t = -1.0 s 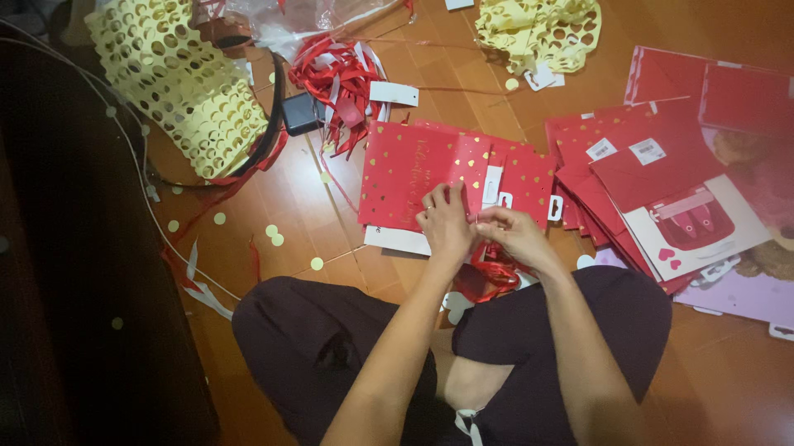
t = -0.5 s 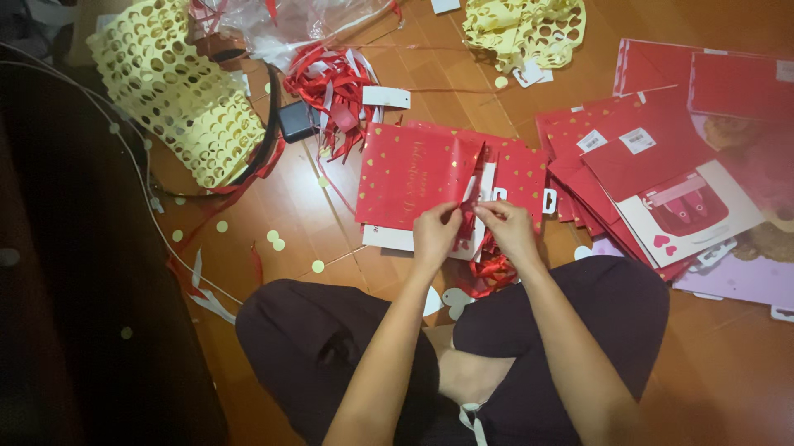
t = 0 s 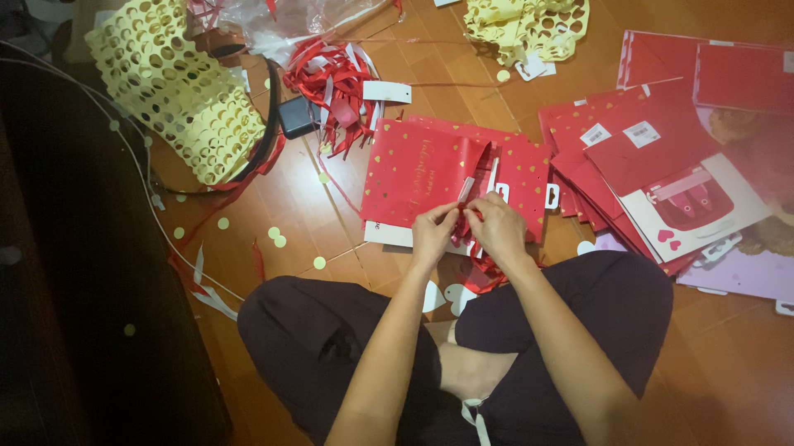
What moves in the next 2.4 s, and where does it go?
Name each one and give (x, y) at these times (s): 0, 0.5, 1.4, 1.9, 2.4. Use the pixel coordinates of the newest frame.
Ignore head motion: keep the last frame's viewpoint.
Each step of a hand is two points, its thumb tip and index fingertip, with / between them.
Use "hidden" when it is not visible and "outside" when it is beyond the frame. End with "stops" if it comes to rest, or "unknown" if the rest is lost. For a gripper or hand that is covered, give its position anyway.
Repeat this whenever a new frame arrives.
red gift bag with gold hearts and lettering: (424, 176) (422, 175) (435, 183) stops
left hand: (456, 211)/(457, 203) (461, 215)/(461, 203) (455, 213)/(449, 212) (441, 283)/(427, 262) (435, 274)/(436, 261)

